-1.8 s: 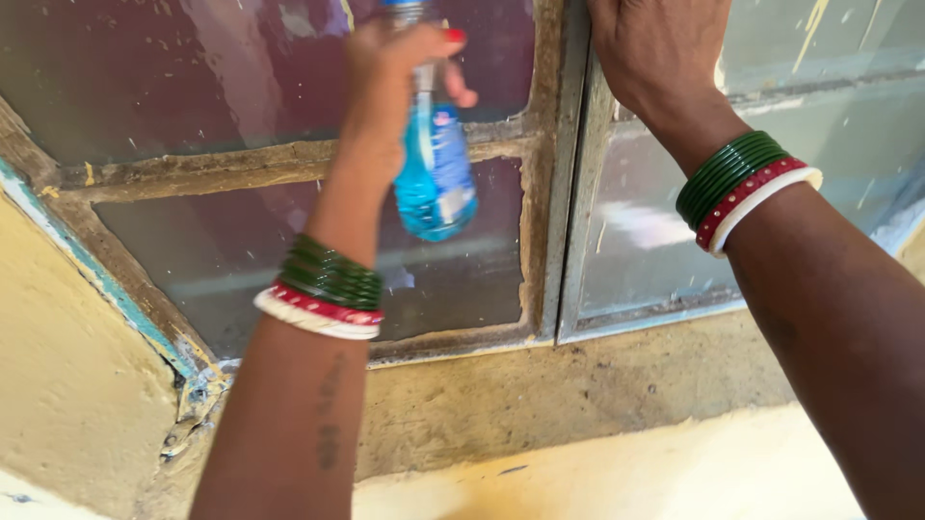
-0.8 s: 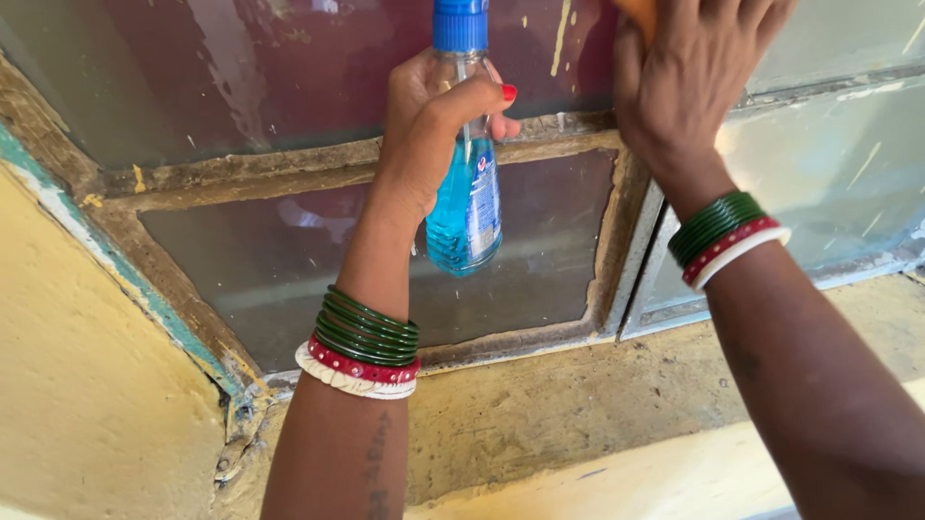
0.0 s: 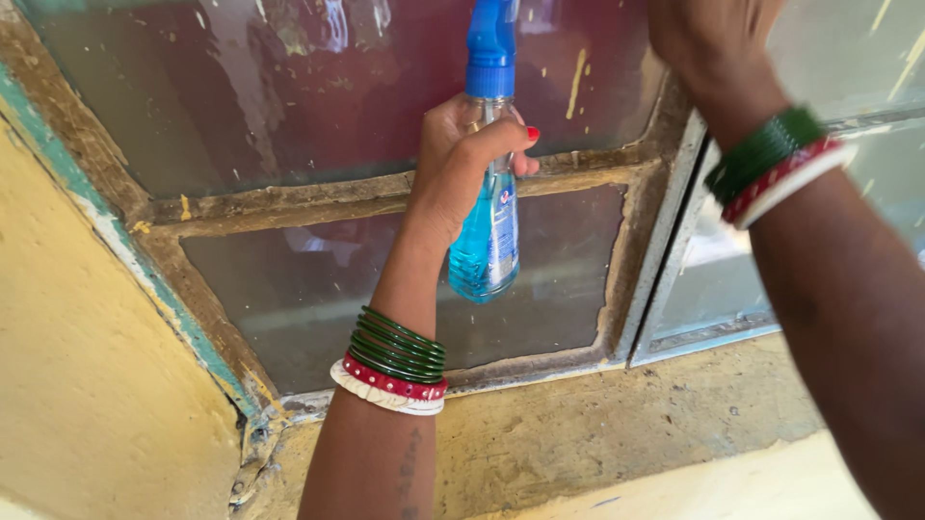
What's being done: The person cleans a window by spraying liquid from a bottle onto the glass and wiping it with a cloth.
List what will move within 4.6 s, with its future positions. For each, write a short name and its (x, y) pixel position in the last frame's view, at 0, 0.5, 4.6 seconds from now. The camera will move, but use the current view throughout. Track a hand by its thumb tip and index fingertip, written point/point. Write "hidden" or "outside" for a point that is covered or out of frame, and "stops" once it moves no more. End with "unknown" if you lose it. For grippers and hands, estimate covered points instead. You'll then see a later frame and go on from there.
orange cloth: (627, 73) (608, 48) (634, 58)

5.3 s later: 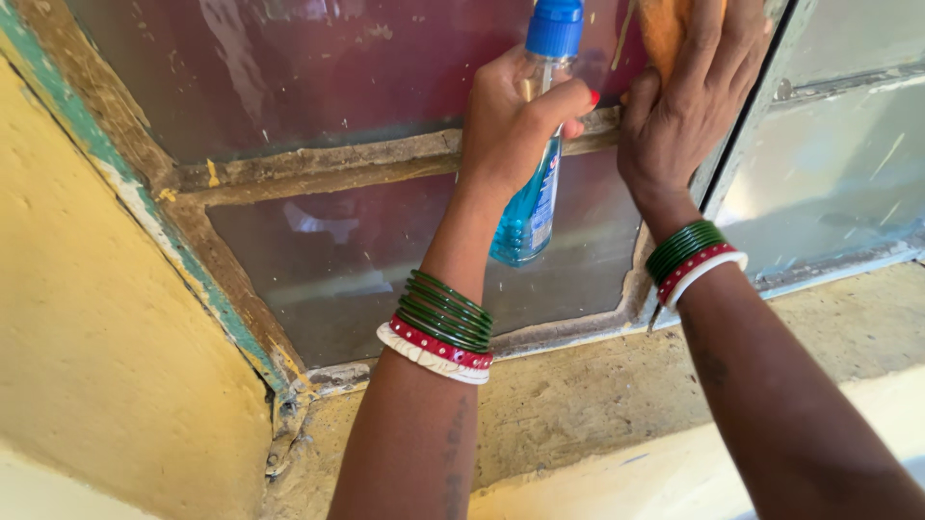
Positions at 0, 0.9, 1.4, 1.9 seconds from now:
blue spray bottle: (536, 152) (369, 167) (366, 167) (363, 179)
orange cloth: (679, 32) (578, 49) (641, 40) (523, 77)
left hand: (581, 91)/(568, 91) (399, 106)/(394, 98) (398, 111)/(397, 112) (395, 119)/(394, 116)
right hand: (655, 85)/outside (579, 116)/(597, 15) (628, 78)/outside (538, 127)/(540, 49)

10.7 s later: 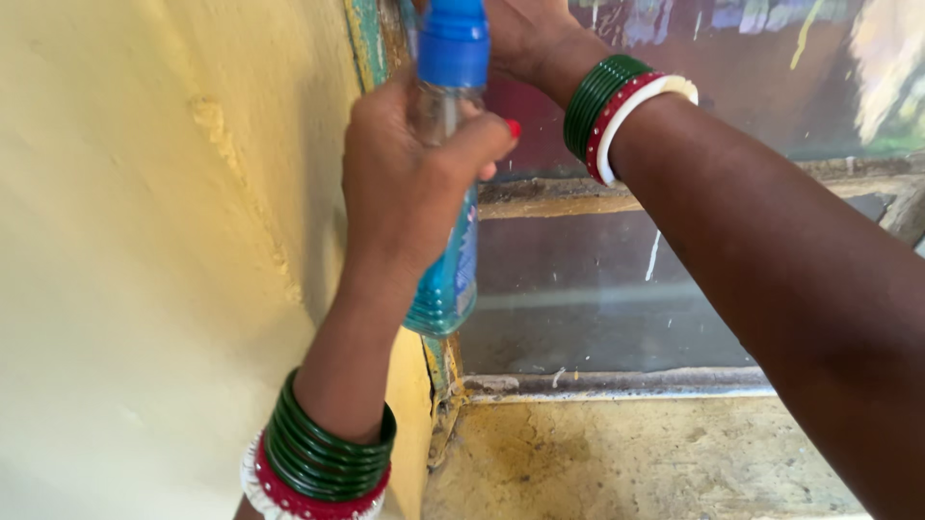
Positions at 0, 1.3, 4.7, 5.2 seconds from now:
blue spray bottle: (447, 181) (432, 221) (628, 200) (623, 201)
left hand: (501, 130)/(481, 119) (480, 161)/(454, 161) (669, 163)/(654, 163) (649, 162)/(647, 160)
right hand: (428, 36)/(441, 14) (709, 108)/(725, 83) unknown

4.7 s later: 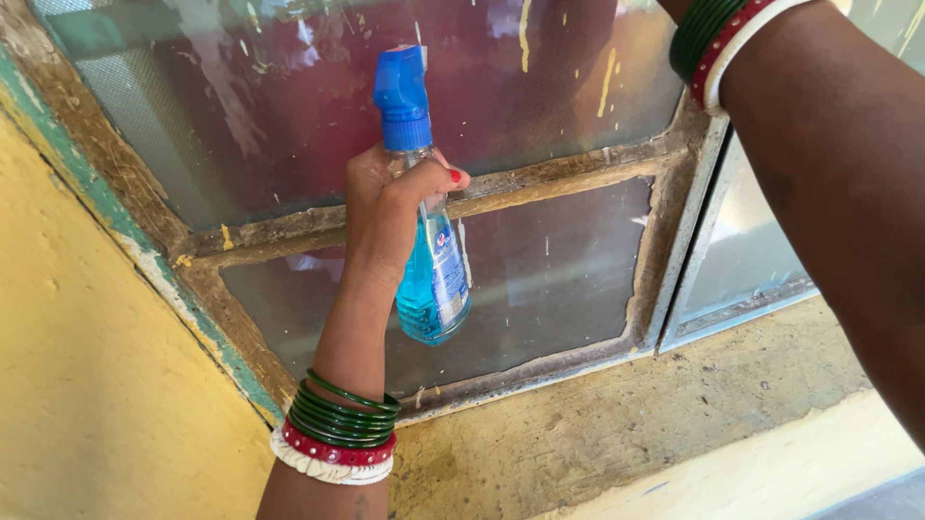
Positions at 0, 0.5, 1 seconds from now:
blue spray bottle: (422, 217) (419, 218) (458, 205)
left hand: (453, 173)/(442, 174) (436, 173)/(438, 170) (476, 152)/(470, 148)

